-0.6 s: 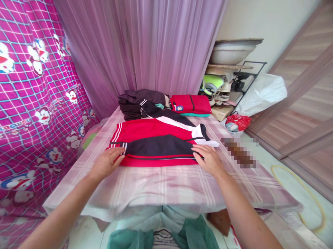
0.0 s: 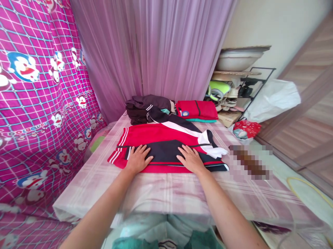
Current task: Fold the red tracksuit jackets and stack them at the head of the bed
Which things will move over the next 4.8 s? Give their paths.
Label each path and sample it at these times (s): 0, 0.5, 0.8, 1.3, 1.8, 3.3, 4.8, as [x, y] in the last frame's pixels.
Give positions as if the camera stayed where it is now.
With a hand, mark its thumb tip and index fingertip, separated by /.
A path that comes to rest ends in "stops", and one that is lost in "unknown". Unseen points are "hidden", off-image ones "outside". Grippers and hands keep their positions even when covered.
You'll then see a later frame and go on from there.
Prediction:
left hand: [152, 156]/[151, 149] [151, 156]/[150, 149] [151, 156]/[151, 148] [151, 156]/[150, 148] [143, 140]/[142, 140] [131, 126]/[132, 124] [133, 141]/[134, 137]
right hand: [177, 155]/[178, 148] [177, 155]/[178, 148] [178, 153]/[178, 147] [189, 152]/[188, 145] [192, 138]/[189, 137] [192, 126]/[190, 127] [198, 138]/[196, 139]

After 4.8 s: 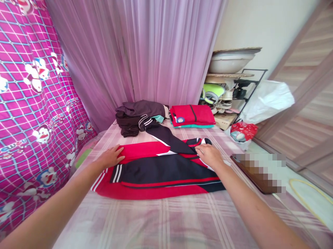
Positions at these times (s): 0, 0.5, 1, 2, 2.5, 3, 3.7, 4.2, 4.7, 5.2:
left hand: [123, 157]/[124, 150] [134, 141]/[133, 140] [167, 134]/[171, 134] [163, 147]/[161, 148] [157, 149]/[158, 145] [157, 148]/[158, 145] [155, 142]/[155, 144] [136, 148]/[131, 146] [128, 144]/[121, 143] [123, 136]/[121, 137]
right hand: [197, 149]/[194, 149] [186, 149]/[185, 148] [186, 149]/[183, 150] [203, 140]/[201, 139] [197, 139]/[198, 140] [197, 133]/[195, 129] [181, 149]/[179, 147] [181, 149]/[178, 147] [182, 149]/[180, 146] [184, 147]/[183, 147]

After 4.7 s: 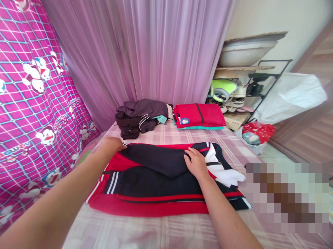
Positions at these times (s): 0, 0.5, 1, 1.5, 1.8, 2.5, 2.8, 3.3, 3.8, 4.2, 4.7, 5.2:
red, navy and white tracksuit jacket: [165, 177] [162, 175] [163, 177] [162, 177] [163, 175] [164, 176] [163, 176] [160, 176] [158, 176] [158, 178] [157, 177] [160, 176]
left hand: [127, 147]/[120, 146] [119, 141]/[118, 141] [113, 159]/[111, 153] [115, 159]/[111, 151] [116, 160]/[111, 152] [117, 161]/[114, 153] [119, 162]/[115, 153] [150, 173]/[150, 165] [177, 187]/[181, 186] [183, 206]/[187, 194] [184, 202]/[187, 195] [179, 183]/[183, 179]
right hand: [186, 154]/[184, 150] [189, 152]/[188, 152] [173, 156]/[170, 149] [164, 161]/[166, 152] [179, 157]/[181, 150] [187, 154]/[187, 152] [196, 151]/[194, 150] [207, 157]/[200, 149] [208, 150]/[203, 152] [181, 162]/[178, 153] [189, 157]/[190, 149] [182, 159]/[183, 151]

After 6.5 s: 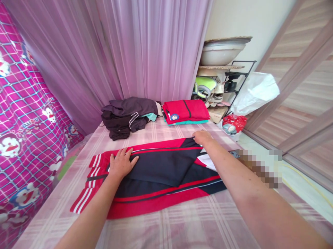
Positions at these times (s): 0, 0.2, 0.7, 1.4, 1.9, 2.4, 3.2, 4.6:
red, navy and white tracksuit jacket: [152, 176] [152, 176] [150, 176] [155, 174] [161, 173] stops
left hand: [137, 156]/[133, 149] [137, 156]/[132, 148] [137, 156]/[132, 148] [138, 156]/[132, 148] [155, 159]/[152, 151] [131, 169]/[128, 159] stops

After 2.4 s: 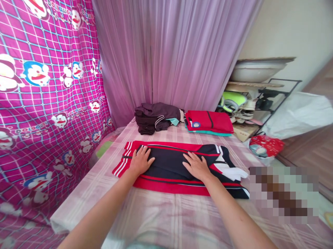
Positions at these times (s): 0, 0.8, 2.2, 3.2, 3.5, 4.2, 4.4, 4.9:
left hand: [153, 157]/[151, 150] [153, 157]/[151, 150] [152, 157]/[151, 151] [150, 157]/[149, 151] [151, 158]/[149, 150] [149, 145]/[147, 145] [155, 142]/[153, 141] [181, 146]/[179, 143]
right hand: [183, 161]/[183, 154] [200, 166]/[200, 159] [201, 167]/[201, 160] [237, 168]/[235, 162] [235, 173]/[240, 166] [238, 172]/[249, 170] [237, 172]/[241, 176] [233, 175]/[236, 179]

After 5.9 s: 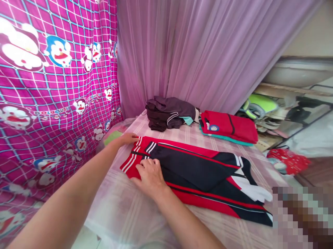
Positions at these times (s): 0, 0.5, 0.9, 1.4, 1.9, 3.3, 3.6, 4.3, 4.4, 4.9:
red, navy and white tracksuit jacket: [190, 174] [189, 173] [205, 177] [210, 177] [206, 176] [174, 162] [184, 167] stops
left hand: [142, 140]/[138, 141] [145, 136]/[140, 137] [176, 131]/[174, 132] [203, 147]/[197, 148] [193, 150]/[192, 148] [156, 149]/[150, 151] [163, 162]/[158, 166] [162, 160]/[158, 164] [162, 160]/[158, 163] [159, 158]/[155, 158]
right hand: [132, 177]/[137, 170] [135, 171]/[135, 169] [175, 178]/[175, 179] [213, 191]/[210, 198] [193, 189]/[193, 175] [196, 157]/[201, 153] [210, 160]/[213, 153] [210, 172]/[208, 182] [210, 172]/[208, 181] [217, 174]/[215, 175]

